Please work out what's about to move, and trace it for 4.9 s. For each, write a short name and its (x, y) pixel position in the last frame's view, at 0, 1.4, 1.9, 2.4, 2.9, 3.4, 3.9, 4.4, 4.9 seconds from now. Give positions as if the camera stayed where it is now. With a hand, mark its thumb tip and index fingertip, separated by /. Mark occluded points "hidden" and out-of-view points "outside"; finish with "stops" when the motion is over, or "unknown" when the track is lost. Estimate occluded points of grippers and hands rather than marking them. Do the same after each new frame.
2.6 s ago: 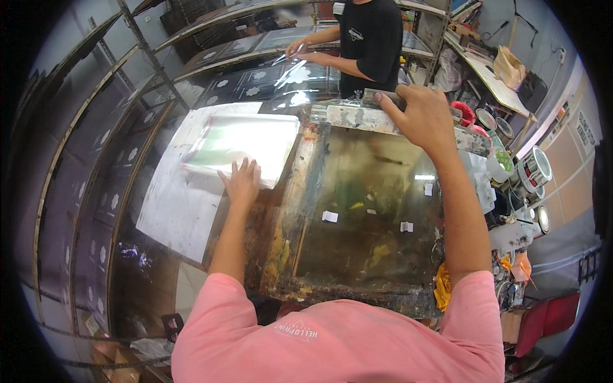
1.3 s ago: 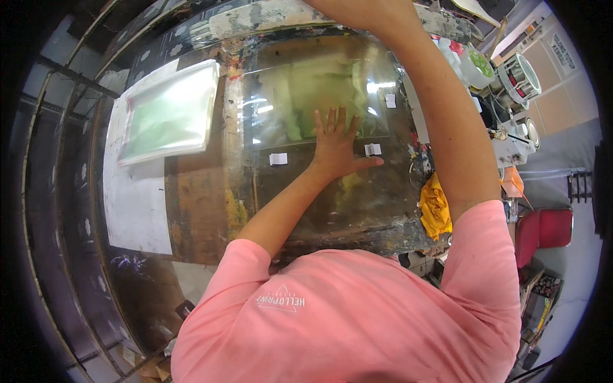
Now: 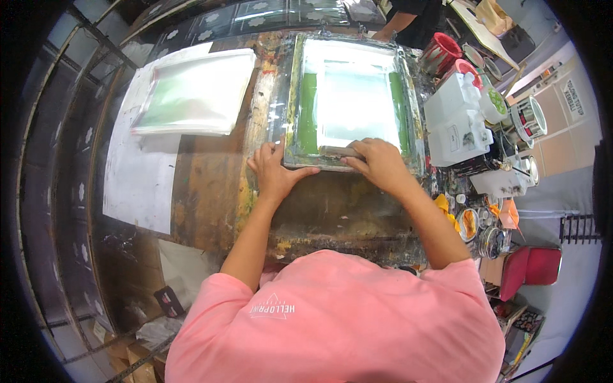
screen printing frame: (352, 103) (355, 99) (371, 64) (372, 21) (360, 23) (350, 20) (371, 25) (371, 30) (373, 41)
wooden squeegee: (345, 152) (353, 141) (366, 42) (367, 19) outside outside (369, 2) hidden hidden
clear plastic sheet: hidden hidden (346, 116) (351, 108) (261, 81) (233, 47) (233, 47) hidden hidden
clear plastic sheet: hidden hidden hidden hidden hidden (189, 97) (192, 96) (331, 105) (348, 116)
left hand: (316, 172)/(285, 141) (318, 166)/(281, 131) (318, 137)/(274, 101) (315, 125)/(291, 105) (197, 96)/(187, 82) (217, 121)/(206, 107) (219, 93)/(218, 96) (379, 177)/(366, 130) (394, 192)/(385, 142)
right hand: (346, 160)/(356, 152) (351, 148)/(367, 137) (364, 44)/(382, 38) outside/(394, 6) outside/(396, 7) outside outside/(389, 2) outside/(392, 7) outside

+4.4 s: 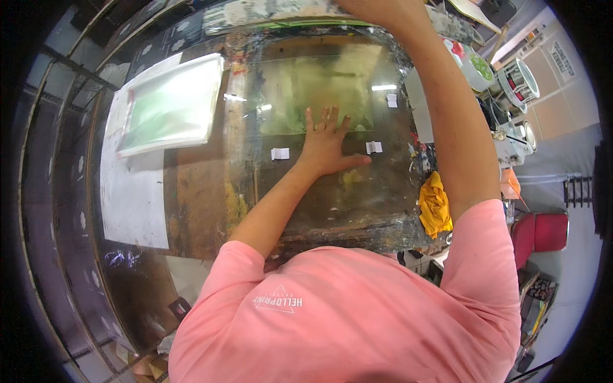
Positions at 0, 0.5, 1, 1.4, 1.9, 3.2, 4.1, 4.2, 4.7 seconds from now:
screen printing frame: (326, 11) (330, 23) (322, 24) (322, 81) (327, 92) (316, 60) (310, 9) (309, 8) (295, 9)
wooden squeegee: hidden hidden hidden (329, 99) (323, 111) (323, 52) outside outside outside
clear plastic sheet: (305, 96) (324, 104) (318, 105) (321, 146) (321, 146) (321, 146) (272, 90) (243, 87) (214, 72)
left hand: (366, 162)/(346, 116) (384, 175)/(368, 124) (374, 157)/(356, 111) (298, 136)/(264, 108) (300, 172)/(266, 143) (289, 114)/(230, 86) (215, 103)/(202, 83) (183, 102)/(171, 82) (198, 130)/(183, 116)
right hand: outside outside outside (327, 109)/(340, 89) (323, 121)/(332, 110) (321, 56)/(340, 47) outside outside outside

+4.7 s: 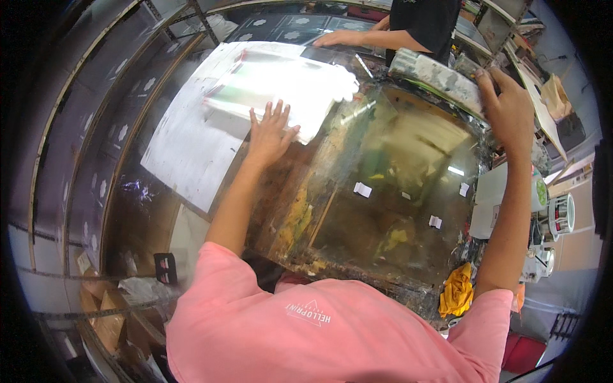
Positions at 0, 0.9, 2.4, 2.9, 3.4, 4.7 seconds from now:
screen printing frame: (445, 84) (473, 105) (435, 143) (423, 157) (422, 157) (466, 100)
wooden squeegee: (474, 71) hidden (439, 143) (399, 196) (420, 108) (472, 74)
clear plastic sheet: (268, 94) (402, 154) (409, 186) stops
left hand: (295, 127)/(287, 105) (414, 217)/(414, 178) (397, 157)/(379, 124) (363, 210)/(348, 174) (365, 213)/(351, 165) (378, 202)/(358, 162)
right hand: (481, 73)/(491, 86) (479, 68)/(487, 83) (437, 147)/(454, 138) (396, 205)/(406, 198) (420, 111)/(430, 113) (477, 76)/(490, 93)

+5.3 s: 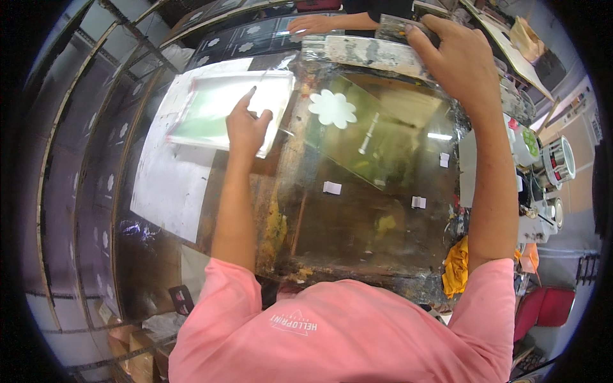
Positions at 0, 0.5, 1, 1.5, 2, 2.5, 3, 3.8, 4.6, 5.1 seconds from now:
screen printing frame: (397, 57) (396, 61) (398, 66) (415, 72) (417, 76) (409, 74) (392, 129) (386, 137) (392, 136) (414, 95)
wooden squeegee: (404, 30) (407, 34) (406, 39) hidden hidden hidden (391, 140) (379, 102) (382, 177) (404, 62)
clear plastic sheet: (330, 113) (265, 98) (272, 36) hidden hidden hidden hidden hidden hidden hidden
clear plastic sheet: hidden hidden (233, 114) (360, 144) (381, 148) (380, 148) (372, 183) stops
left hand: (266, 113)/(254, 92) (228, 112)/(208, 97) (244, 117)/(243, 116) (396, 212)/(386, 164) (416, 229)/(412, 174) (416, 230)/(415, 177) (353, 173)/(327, 135) (343, 209)/(318, 166) (347, 197)/(316, 159) (349, 182)/(312, 140)
right hand: (412, 32)/(427, 32) (414, 34)/(431, 35) (411, 42)/(427, 38) (408, 40)/(430, 48) (411, 29)/(430, 37) (409, 25)/(432, 39) (387, 147)/(403, 128) (377, 110)/(388, 103) (379, 182)/(396, 173) (405, 66)/(426, 65)

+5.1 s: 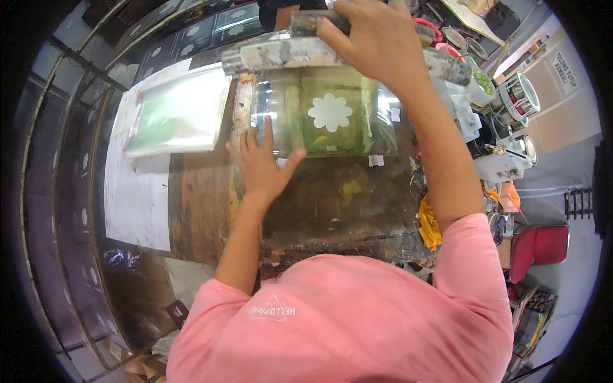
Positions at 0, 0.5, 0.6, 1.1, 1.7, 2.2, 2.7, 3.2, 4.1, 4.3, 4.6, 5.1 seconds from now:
screen printing frame: (340, 52) (327, 17) (331, 25) (320, 23) (324, 26) (332, 33) (341, 33) (337, 41) (333, 104) stops
wooden squeegee: (324, 23) (320, 1) outside outside outside (325, 1) hidden hidden (328, 152) (328, 155) (321, 88) (321, 56)
clear plastic sheet: (328, 113) (330, 102) (317, 95) (200, 94) (180, 46) (180, 46) hidden hidden hidden hidden hidden hidden
clear plastic sheet: hidden hidden hidden hidden (177, 112) (181, 111) (320, 111) (328, 119) hidden hidden hidden hidden
left hand: (301, 155)/(256, 122) (299, 113)/(271, 91) (270, 110)/(249, 90) (168, 108)/(154, 99) (204, 134)/(194, 125) (219, 107)/(216, 112) (386, 174)/(362, 127) (391, 184)/(370, 138) (303, 176)/(268, 148) (303, 182)/(271, 151) (303, 183)/(272, 154) (305, 180)/(264, 141)
right hand: (324, 25)/(348, 21) outside outside/(353, 3) outside outside (326, 9)/outside outside/(348, 2) outside (332, 160)/(340, 151) (332, 164)/(335, 150) (321, 95)/(329, 87) (319, 58)/(328, 51)

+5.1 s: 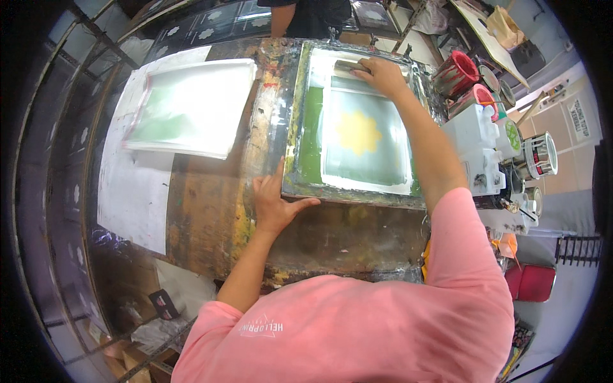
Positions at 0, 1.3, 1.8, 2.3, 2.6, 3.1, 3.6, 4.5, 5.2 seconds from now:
screen printing frame: (358, 124) (395, 57) (392, 48) (381, 49) (378, 47) (384, 59) (402, 69) (389, 73) (363, 134)
wooden squeegee: (352, 70) hidden (387, 13) (386, 17) (391, 17) (386, 22) hidden hidden (346, 189)
clear plastic sheet: hidden (355, 135) (328, 120) (215, 92) (227, 55) (227, 55) hidden hidden hidden
clear plastic sheet: hidden hidden hidden hidden (186, 111) (188, 109) (338, 131) (351, 140) hidden
left hand: (319, 205)/(281, 157) (318, 187)/(286, 157) (253, 116)/(240, 91) (172, 98)/(153, 89) (214, 138)/(202, 120) (201, 111)/(203, 108) (381, 204)/(369, 152) (394, 216)/(389, 166) (313, 205)/(283, 170)
right hand: (351, 73)/(360, 66) (396, 18)/(417, 34) (400, 15)/(421, 28) (399, 23)/(413, 13) (398, 22)/(414, 12) (392, 28)/(411, 17) (395, 23)/(415, 32) (395, 14)/(419, 29) (345, 198)/(355, 186)

